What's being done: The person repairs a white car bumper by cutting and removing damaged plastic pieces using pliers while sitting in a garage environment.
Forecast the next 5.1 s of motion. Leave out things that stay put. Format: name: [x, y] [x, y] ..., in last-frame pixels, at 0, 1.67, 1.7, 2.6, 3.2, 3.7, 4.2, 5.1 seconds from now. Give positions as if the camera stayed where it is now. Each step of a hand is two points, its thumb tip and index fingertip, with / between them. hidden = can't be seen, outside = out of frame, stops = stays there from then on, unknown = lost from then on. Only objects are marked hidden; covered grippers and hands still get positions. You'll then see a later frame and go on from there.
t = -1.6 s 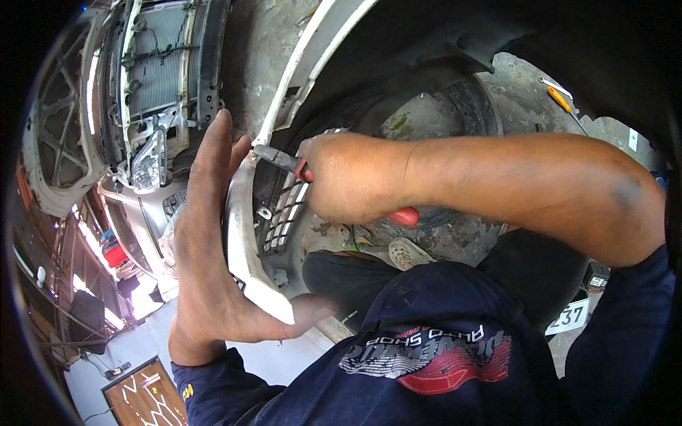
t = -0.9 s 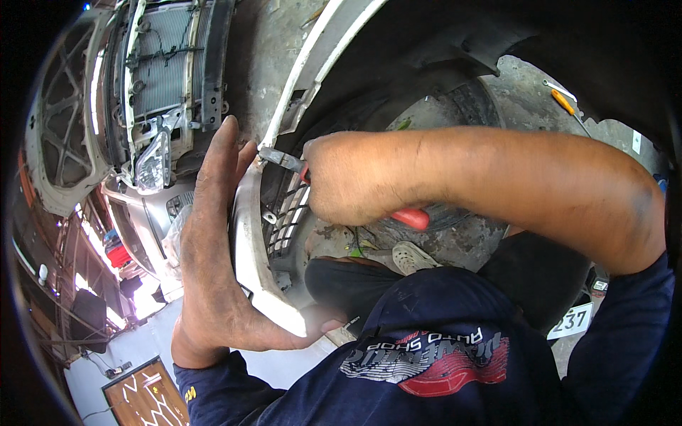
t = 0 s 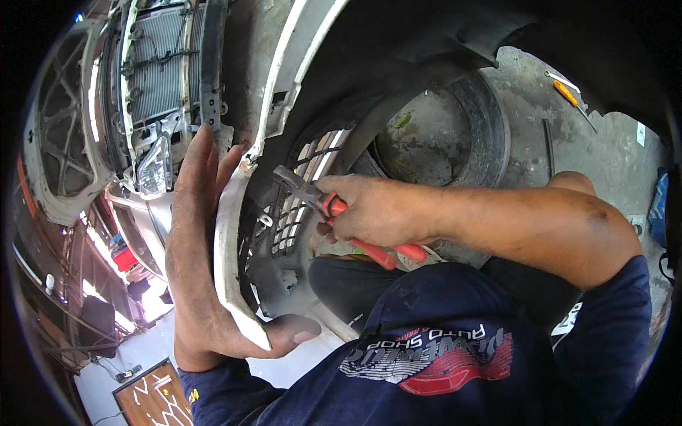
red-handled cutting pliers: [332, 207] [272, 222] [272, 223] [313, 198] [311, 191] [277, 218] [300, 221] [305, 206]
white car bumper: [314, 106] [321, 119] [321, 121] [313, 122] [318, 111] [314, 110] stops
left hand: [315, 374]/[201, 137] [307, 348]/[177, 132] [305, 353]/[176, 132] [267, 267]/[176, 128] [308, 315]/[177, 136] [321, 323]/[181, 139] [299, 423]/[187, 129] [314, 335]/[181, 130]
right hand: [340, 229]/[324, 220] [280, 241]/[258, 231] [280, 241]/[258, 231] [299, 216]/[308, 208] [321, 217]/[322, 212] [281, 236]/[268, 234] [285, 218]/[286, 228] [287, 211]/[294, 221]

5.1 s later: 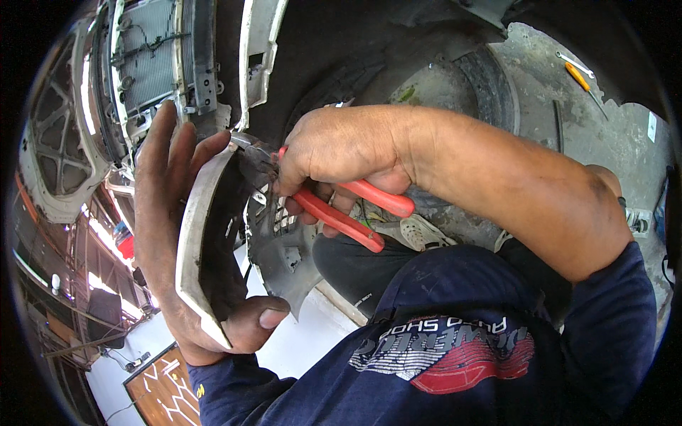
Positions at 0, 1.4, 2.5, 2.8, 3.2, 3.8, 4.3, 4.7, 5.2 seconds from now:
red-handled cutting pliers: [300, 192] [297, 198] [319, 171] [327, 165] [340, 171] [346, 178] [329, 178] stops
white car bumper: [298, 85] [270, 109] [252, 120] [253, 120] [252, 122] [266, 102] stops
left hand: [307, 354]/[160, 122] [181, 220]/[248, 150] [210, 216]/[248, 148] [208, 220]/[249, 149] [209, 222]/[248, 150] [192, 213]/[248, 146] [190, 213]/[249, 148] [185, 211]/[249, 147] [192, 211]/[250, 146]
right hand: [281, 198]/[289, 208] [288, 214]/[279, 216] [308, 191]/[307, 195] [312, 188]/[316, 184] [339, 212]/[326, 202] [353, 204]/[343, 196] [325, 211]/[325, 209] [313, 215]/[323, 207] [317, 217]/[326, 207]

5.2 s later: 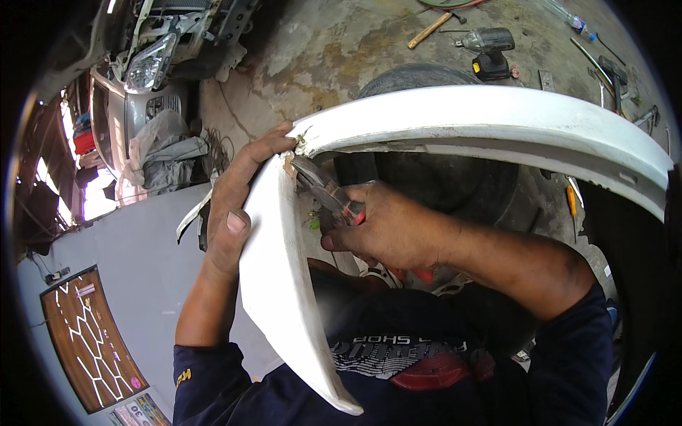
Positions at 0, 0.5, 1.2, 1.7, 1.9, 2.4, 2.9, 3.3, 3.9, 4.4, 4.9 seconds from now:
red-handled cutting pliers: [353, 213] [380, 230] [345, 235] [346, 189] [370, 271] [390, 165] [378, 231] [371, 262] [369, 229] [359, 245] [362, 245]
white car bumper: [343, 126] [348, 131] [346, 138] [347, 129] [344, 127] [317, 154] [334, 197] [336, 155] [393, 195] [386, 190] [388, 193]
left hand: [237, 220]/[292, 142] [191, 207]/[283, 136] [176, 205]/[277, 138] [166, 160]/[280, 129] [167, 133]/[288, 124] [192, 125]/[284, 103] [161, 162]/[287, 148] [182, 146]/[291, 124] [262, 247]/[300, 172] [287, 242]/[302, 205] [277, 238]/[299, 207]
right hand: [330, 243]/[335, 231] [385, 248]/[367, 209] [338, 251]/[330, 215] [389, 239]/[385, 229] [413, 275]/[414, 261] [378, 247]/[379, 231] [378, 251]/[376, 232] [386, 274]/[383, 252] [358, 245]/[355, 211] [336, 274]/[341, 243] [339, 268]/[346, 251]

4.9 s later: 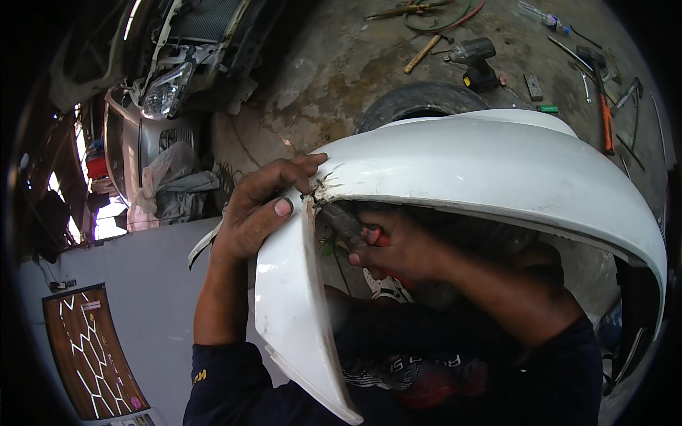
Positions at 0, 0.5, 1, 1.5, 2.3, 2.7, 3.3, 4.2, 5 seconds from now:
red-handled cutting pliers: [370, 237] [380, 226] [390, 231] [399, 217] [358, 200] [319, 190] [307, 187] [346, 142] [353, 122]
white car bumper: [389, 170] [393, 175] [357, 142] [349, 140] [313, 128] [295, 136] [290, 140] [317, 122] [324, 120]
left hand: [288, 209]/[309, 192] [270, 208]/[313, 191] [205, 152]/[260, 147] [252, 185]/[238, 132] [266, 130]/[279, 104] [259, 138]/[275, 119] [252, 154]/[266, 133] [254, 138]/[263, 127] [250, 133]/[256, 126]
right hand: [348, 260]/[355, 246] [359, 247]/[364, 218] [389, 245]/[377, 218] [388, 236]/[385, 222] [348, 218]/[343, 198] [307, 198]/[304, 173] [288, 189]/[292, 180] [334, 152]/[342, 140] [358, 139]/[356, 121]

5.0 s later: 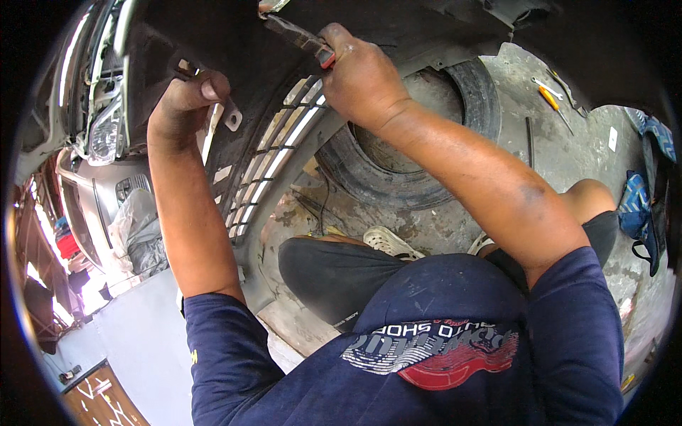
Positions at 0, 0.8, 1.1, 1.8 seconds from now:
red-handled cutting pliers: [322, 53] [275, 94] [266, 101] [310, 66]
white car bumper: [288, 59] [303, 55] [303, 54] [284, 69]
left hand: [203, 92]/[209, 89] [218, 80]/[221, 76] [215, 78]/[217, 70] [215, 88]/[212, 68]
right hand: [331, 71]/[325, 51] [249, 112]/[253, 113] [231, 123]/[234, 132] [300, 86]/[309, 87]

